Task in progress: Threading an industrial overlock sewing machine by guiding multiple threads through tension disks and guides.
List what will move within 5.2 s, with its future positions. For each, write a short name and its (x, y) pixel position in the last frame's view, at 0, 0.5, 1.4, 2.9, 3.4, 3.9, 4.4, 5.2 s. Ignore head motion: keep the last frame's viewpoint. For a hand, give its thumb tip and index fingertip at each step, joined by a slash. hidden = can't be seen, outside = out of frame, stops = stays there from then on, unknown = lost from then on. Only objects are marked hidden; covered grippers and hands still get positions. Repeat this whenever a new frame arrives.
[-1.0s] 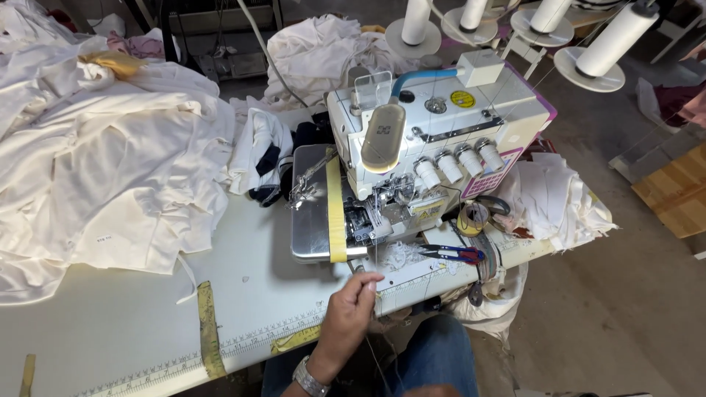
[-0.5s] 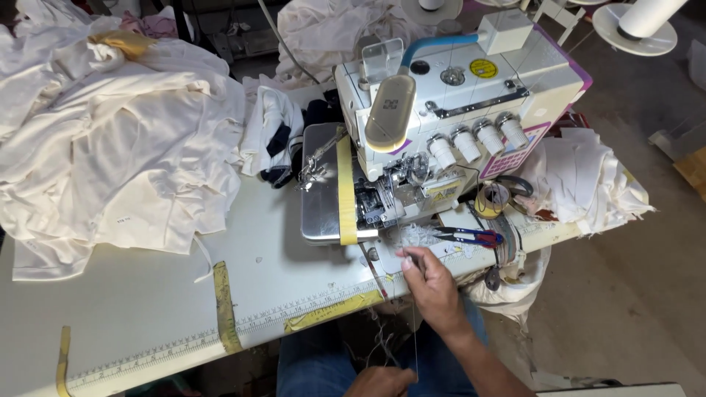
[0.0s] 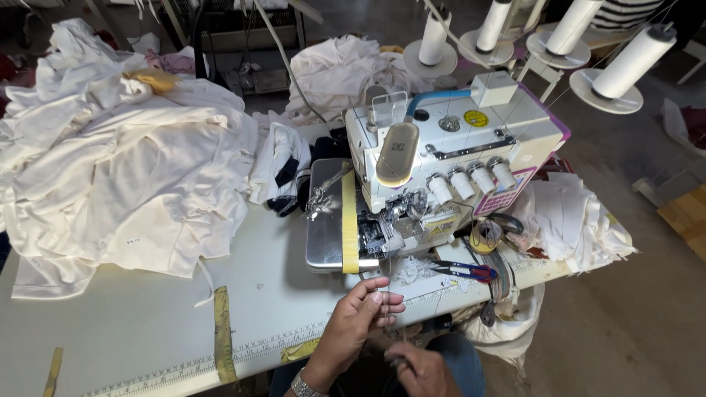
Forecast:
blue and red thread snips: (466, 271) (466, 271) (459, 267) (457, 256) (471, 263) stops
white sewing thread: (389, 303) (381, 331) (378, 371) hidden (398, 253) (325, 311) (370, 291) hidden
metal tweezers: (397, 362) (391, 388) hidden hidden hidden (427, 300) (430, 340) hidden
left hand: (380, 296)/(390, 285) (381, 319)/(384, 327) (381, 378)/(385, 381) (374, 260)/(365, 244) (394, 258)/(393, 263) (226, 340)/(221, 322) (321, 280)/(324, 268) (393, 246)/(399, 250)
right hand: (403, 364)/(390, 356) outside/(391, 390) (463, 275)/(472, 267) (463, 263)/(453, 262) (415, 248)/(405, 242) (401, 291)/(396, 302) (414, 325)/(414, 327) (487, 292)/(479, 279)

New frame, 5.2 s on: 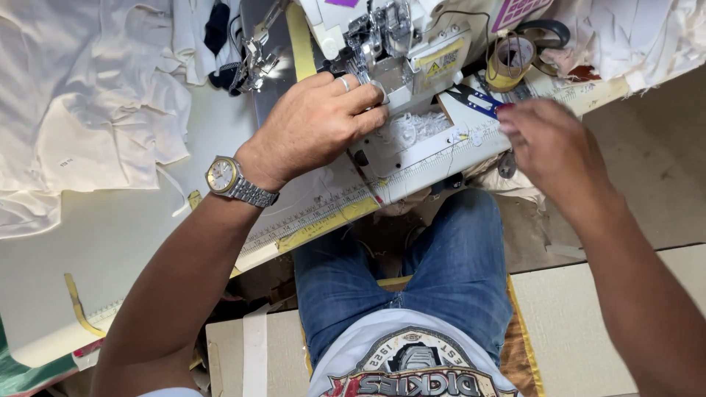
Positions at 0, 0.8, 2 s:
blue and red thread snips: (488, 106) (442, 196) (473, 104)
left hand: (369, 105)/(377, 109) (383, 129)/(379, 137) (365, 124)/(375, 127)
right hand: (506, 141)/(497, 127) (422, 187)/(420, 189) (382, 107)/(373, 117)

